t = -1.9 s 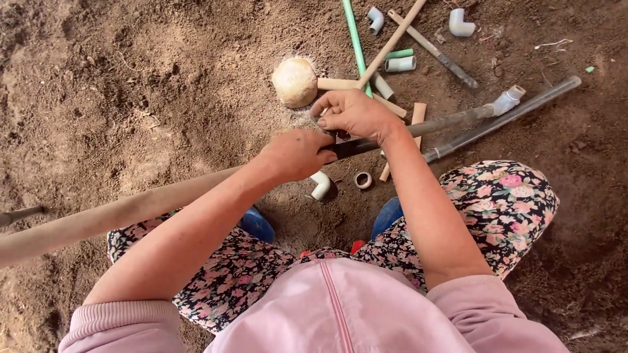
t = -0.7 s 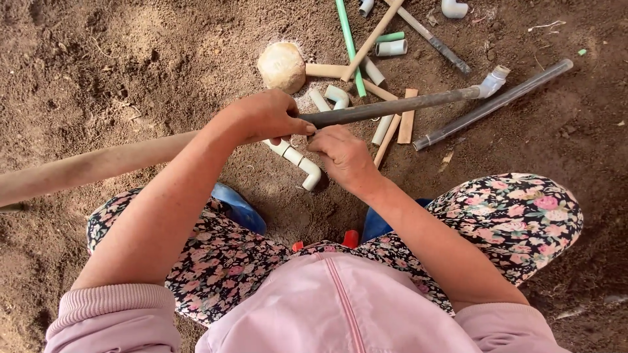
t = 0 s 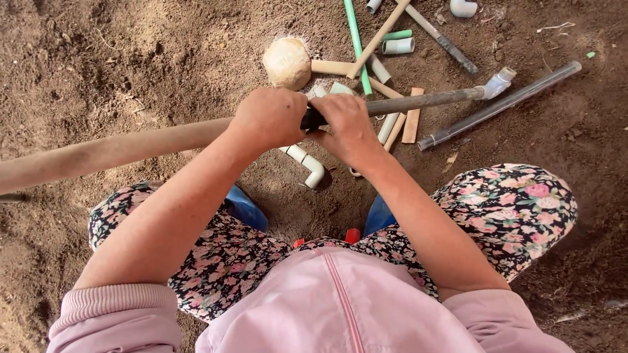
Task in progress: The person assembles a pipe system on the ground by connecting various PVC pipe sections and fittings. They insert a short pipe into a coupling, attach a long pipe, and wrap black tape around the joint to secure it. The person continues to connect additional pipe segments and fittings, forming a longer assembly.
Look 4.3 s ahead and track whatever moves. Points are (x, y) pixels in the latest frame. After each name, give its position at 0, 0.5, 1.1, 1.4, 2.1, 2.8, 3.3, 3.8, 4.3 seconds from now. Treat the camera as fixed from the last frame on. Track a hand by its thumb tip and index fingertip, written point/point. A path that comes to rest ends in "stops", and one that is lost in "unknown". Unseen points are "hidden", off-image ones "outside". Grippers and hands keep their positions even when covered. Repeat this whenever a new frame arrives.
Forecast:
long tan and grey hose-and-pipe assembly: (206, 133) (202, 143) (199, 147) (203, 150) (209, 156) (252, 105) (257, 114) (261, 142) (269, 136)
left hand: (297, 128)/(293, 118) (306, 142)/(292, 128) (323, 141)/(298, 125) (323, 148)/(303, 133) (314, 153)/(306, 129) outside outside (109, 146)/(99, 128) (312, 131)/(316, 141)
right hand: (313, 135)/(310, 104) (300, 137)/(306, 112) (305, 129)/(320, 125) (317, 134)/(322, 128) (309, 144)/(305, 137) (401, 94)/(387, 81) (454, 83)/(436, 71) (320, 131)/(315, 122) (321, 129)/(319, 121)

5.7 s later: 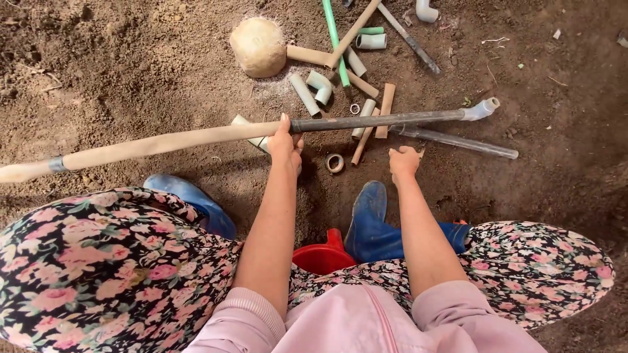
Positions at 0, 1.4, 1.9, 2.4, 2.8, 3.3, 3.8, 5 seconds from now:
roll of black tape: (336, 163) (336, 163) (336, 163) (336, 163) (336, 163) (336, 163) (330, 155) (299, 146)
clear plastic tube: (456, 141) (456, 141) (442, 133) (438, 135) (440, 136) (407, 140) stops
left hand: (284, 114)/(283, 127) (266, 101)/(273, 117) (266, 101)/(272, 118) (269, 104)/(276, 119) (271, 104)/(277, 118) (274, 103)/(279, 118) (279, 105)/(284, 119) (289, 107)/(294, 120)
right hand: (393, 147)/(402, 146) (406, 127)/(417, 126) (380, 134)/(386, 136) (357, 134)/(366, 132) (355, 137)/(367, 133) (350, 144)/(349, 144) (332, 148)/(336, 145) (292, 122)/(290, 111)

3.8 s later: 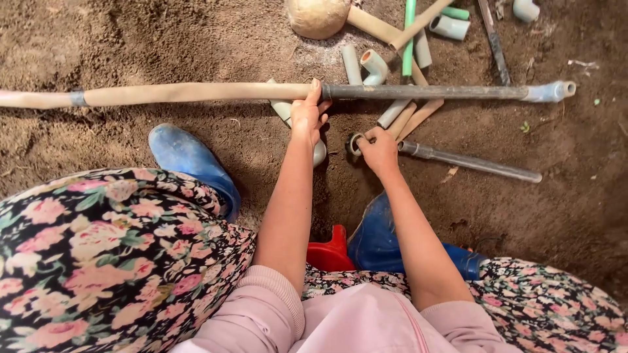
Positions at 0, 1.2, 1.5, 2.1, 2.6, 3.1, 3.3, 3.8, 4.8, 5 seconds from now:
long tan and grey hose-and-pipe assembly: (250, 91) (250, 93) (259, 93) (257, 88) (255, 68) (324, 26) (303, 10) (243, 30) (262, 23) (259, 21)
roll of black tape: (356, 145) (330, 134) (330, 134) (330, 134) (330, 134) (330, 134) hidden hidden (386, 67) (383, 65)
left hand: (318, 78)/(318, 92) (329, 83)/(329, 97) (331, 103)/(331, 102) (330, 103)/(329, 105) (335, 63)/(336, 79) (373, 80)/(373, 67) (346, 110)/(339, 101) (324, 113)/(322, 115) (394, 71)/(377, 43) (390, 73)/(375, 40)
right hand: (361, 138)/(365, 135) (329, 102)/(329, 88) (306, 100)/(304, 84) (328, 80)/(316, 68) (339, 81)/(335, 67) (410, 57)/(402, 45) (425, 54)/(417, 35) (368, 77)/(370, 58) (396, 59)/(379, 35) (396, 62)/(381, 30)

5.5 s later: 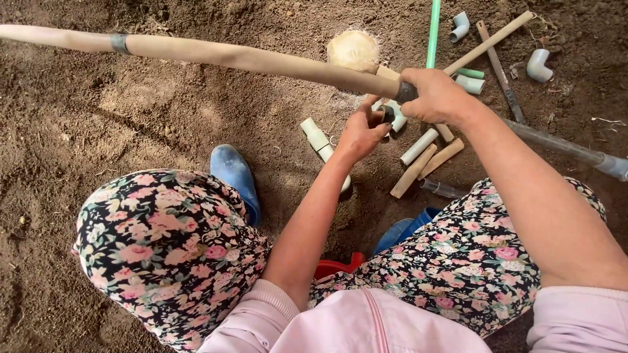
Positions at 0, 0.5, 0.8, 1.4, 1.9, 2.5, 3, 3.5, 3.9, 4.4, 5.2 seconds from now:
long tan and grey hose-and-pipe assembly: (304, 69) (297, 86) (303, 75) (312, 61) (296, 88) (288, 106) (298, 84) (298, 81) (322, 69) (320, 87) (283, 98)
roll of black tape: (383, 116) (388, 123) (389, 121) (393, 125) (365, 121) (370, 121) (375, 121) (379, 118) (396, 122) (419, 108) (412, 71)
left hand: (391, 128)/(381, 96) (396, 128)/(385, 103) (397, 131)/(389, 102) (399, 135)/(396, 110) (379, 115)/(377, 113) (382, 108)/(382, 104) (382, 118)/(385, 109) (387, 122)/(381, 109) (401, 131)/(391, 129) (425, 120)/(418, 117) (405, 63)/(409, 45)
right hand: (405, 113)/(396, 91) (397, 121)/(388, 102) (400, 117)/(397, 100) (402, 114)/(404, 100) (398, 133)/(391, 114) (383, 141)/(379, 100) (389, 124)/(392, 94) (396, 123)/(394, 95) (411, 108)/(410, 90) (409, 109)/(406, 96) (378, 136)/(381, 112)

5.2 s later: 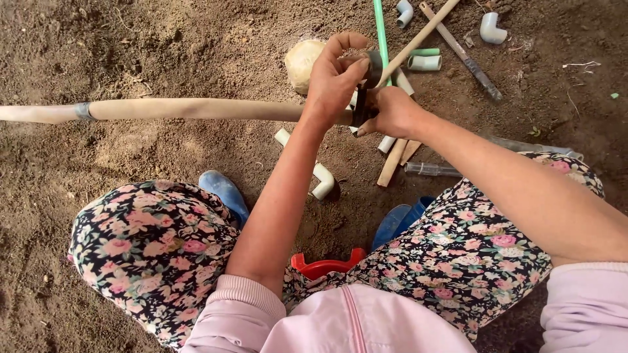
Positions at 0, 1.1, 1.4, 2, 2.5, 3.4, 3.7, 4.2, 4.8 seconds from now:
long tan and grey hose-and-pipe assembly: (265, 111) (263, 97) (275, 76) (278, 90) (283, 81) (287, 104) (287, 106) (291, 112) (287, 118)
roll of black tape: (364, 69) (350, 81) (345, 116) (352, 109) (371, 113) (365, 129) (364, 131) hidden hidden
left hand: (365, 63)/(365, 46) (362, 74)/(353, 91) (360, 124)/(344, 110) (372, 108)/(360, 102) (389, 117)/(372, 110) (373, 126)/(376, 124) (372, 129)/(374, 124) (367, 136)/(369, 137) (359, 137)/(359, 143)
right hand: (358, 135)/(360, 113) (362, 119)/(348, 107) (368, 112)/(363, 94) (377, 108)/(365, 86) (383, 99)/(379, 80) (373, 125)/(371, 113) (375, 125)/(373, 107) (374, 127)/(370, 112) (367, 131)/(365, 118)

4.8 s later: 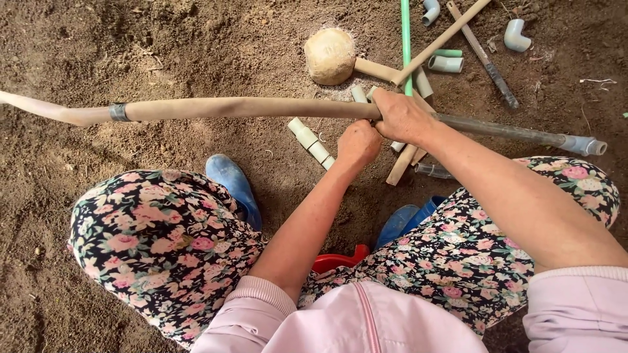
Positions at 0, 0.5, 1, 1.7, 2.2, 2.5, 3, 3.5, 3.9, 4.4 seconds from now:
long tan and grey hose-and-pipe assembly: (294, 107) (304, 86) (300, 85) (311, 104) (317, 101) (351, 79) (418, 98) (410, 103) stops
roll of black tape: hidden hidden (376, 139) (391, 156) (382, 150) (357, 149) (363, 151) (381, 157) (373, 166) (345, 158)
left hand: (370, 130)/(369, 136) (393, 141)/(392, 144) (383, 137)/(382, 117) (391, 137)/(391, 123) (385, 130)/(390, 122) (358, 132)/(364, 123) (363, 136)/(363, 132) (379, 143)/(376, 138) (376, 148)/(371, 138) (333, 124)/(329, 128)
right hand: (380, 124)/(378, 110) (384, 111)/(383, 102) (385, 119)/(382, 102) (399, 128)/(391, 114) (409, 120)/(397, 117) (480, 74)/(471, 78) (403, 121)/(402, 114) (379, 162)/(385, 149) (366, 162)/(366, 154) (368, 130)/(369, 123)

